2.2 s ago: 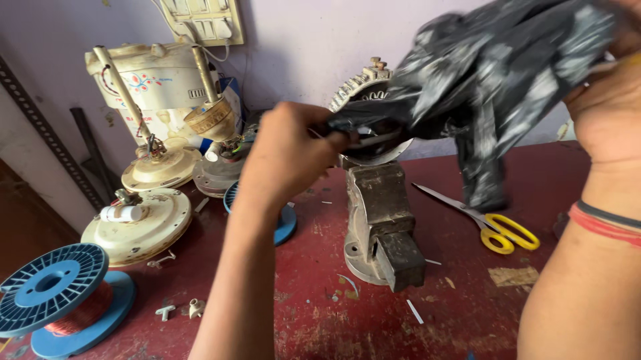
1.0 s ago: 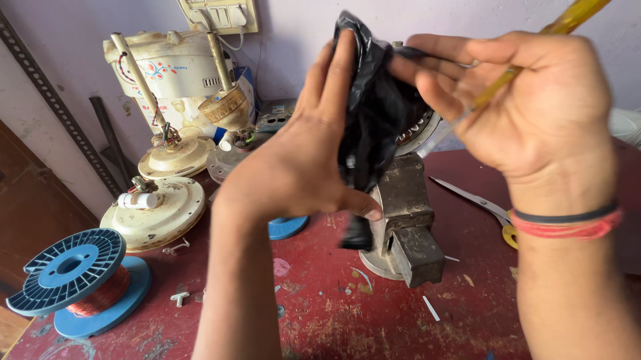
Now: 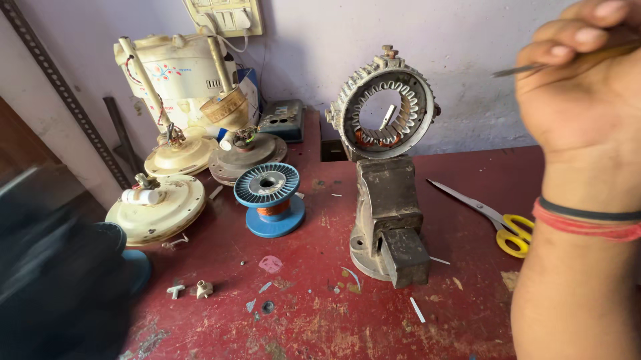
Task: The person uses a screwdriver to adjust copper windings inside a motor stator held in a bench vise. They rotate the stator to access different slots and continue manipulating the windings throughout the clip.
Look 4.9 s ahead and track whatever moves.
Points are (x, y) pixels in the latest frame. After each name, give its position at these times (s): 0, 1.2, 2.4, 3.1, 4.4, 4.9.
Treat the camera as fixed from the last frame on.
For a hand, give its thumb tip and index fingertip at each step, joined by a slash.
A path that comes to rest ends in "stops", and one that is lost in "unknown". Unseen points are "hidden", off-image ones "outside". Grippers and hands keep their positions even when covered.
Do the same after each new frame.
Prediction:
yellow-handled screwdriver: (596, 54) (619, 35) (427, 81) (412, 84) (477, 88) (463, 104)
left hand: (136, 159)/(111, 169) (159, 268)/(97, 262) (363, 123)/(370, 107) (363, 121)/(364, 100) (373, 126)/(369, 106) (372, 120)/(370, 109)
right hand: (613, 24)/(613, 52) outside (396, 108)/(396, 101) (383, 108)/(389, 105) (420, 107)/(424, 105) (409, 119)/(413, 118)

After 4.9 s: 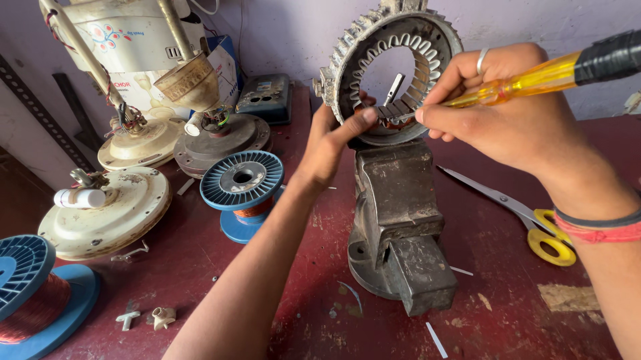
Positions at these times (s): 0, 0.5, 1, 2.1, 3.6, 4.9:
yellow-handled screwdriver: (506, 89) (500, 89) (494, 114) (516, 104) (507, 154) (509, 222)
left hand: (372, 112)/(368, 97) (371, 117)/(359, 94) (397, 124)/(358, 80) (401, 125)/(363, 88) (401, 128)/(372, 92) (400, 125)/(366, 86)
right hand: (425, 111)/(429, 109) (420, 111)/(429, 112) (416, 123)/(423, 124) (442, 122)/(441, 118) (429, 129)/(439, 128) (451, 149)/(475, 174)

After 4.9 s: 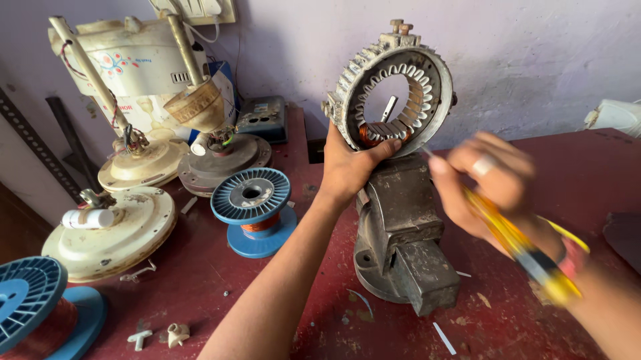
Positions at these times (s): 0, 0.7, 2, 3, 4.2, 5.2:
yellow-handled screwdriver: (496, 222) (509, 180) (477, 227) (515, 245) hidden (489, 289)
motor stator with copper windings: (391, 97) (393, 98) (402, 99) (429, 94) (389, 112) (388, 111)
metal bench vise: (403, 228) (404, 228) (381, 226) (384, 201) (384, 208) (381, 213)
left hand: (397, 142)/(365, 107) (396, 165)/(381, 125) (395, 193)/(371, 170) (377, 207)/(373, 136) (353, 212)/(358, 148) (372, 155)/(368, 113)
right hand: (443, 161)/(464, 182) (476, 172)/(486, 180) (451, 222)/(460, 207) (484, 241)/(493, 242) (420, 278)/(439, 265) (412, 238)/(410, 203)

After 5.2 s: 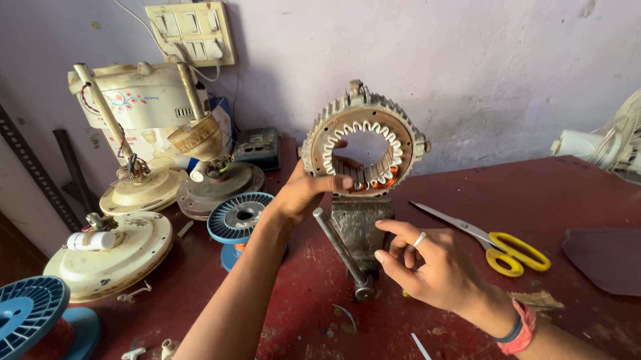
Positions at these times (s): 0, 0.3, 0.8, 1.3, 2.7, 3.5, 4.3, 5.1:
yellow-handled scissors: (485, 239) (485, 239) (485, 239) (485, 239) (485, 239) (464, 241) (488, 173) (450, 224)
left hand: (347, 184)/(345, 147) (348, 196)/(350, 150) (346, 184)/(350, 150) (347, 186)/(349, 153) (246, 231)/(253, 227) (281, 242)/(282, 237) (285, 247)/(283, 239) (282, 257)/(280, 253)
right hand: (381, 255)/(379, 225) (361, 222)/(364, 185) (355, 229)/(358, 181) (359, 226)/(353, 191) (473, 238)/(465, 228) (468, 240)/(465, 220) (503, 153)/(470, 166) (384, 245)/(421, 201)

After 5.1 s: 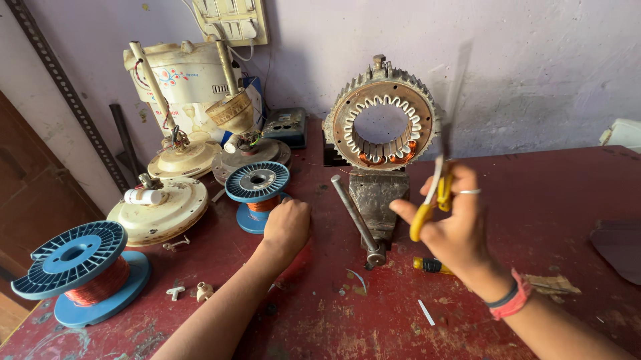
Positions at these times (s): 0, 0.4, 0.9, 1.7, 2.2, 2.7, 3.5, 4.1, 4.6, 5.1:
yellow-handled scissors: (442, 165) (415, 183) (413, 181) (335, 242) (336, 240) (333, 242) (331, 245) (331, 252) (518, 130) (485, 193)
small white insulation paper piece: hidden hidden (304, 155) (300, 179) (299, 177) (311, 178) (307, 186) hidden hidden hidden
left hand: (303, 224)/(301, 221) (320, 217)/(327, 208) (301, 159)/(294, 136) (292, 170)/(318, 160) (310, 182)/(315, 167) (306, 176)/(317, 172) (314, 182)/(305, 176) (295, 178)/(289, 176) (308, 222)/(312, 223) (315, 194)/(320, 191)
right hand: (396, 209)/(434, 169) (374, 227)/(409, 184) (391, 212)/(421, 176) (332, 289)/(351, 245) (331, 279)/(352, 249) (332, 281)/(352, 247) (330, 283)/(349, 245) (333, 291)/(350, 252) (486, 151)/(535, 139) (476, 216)/(495, 195)

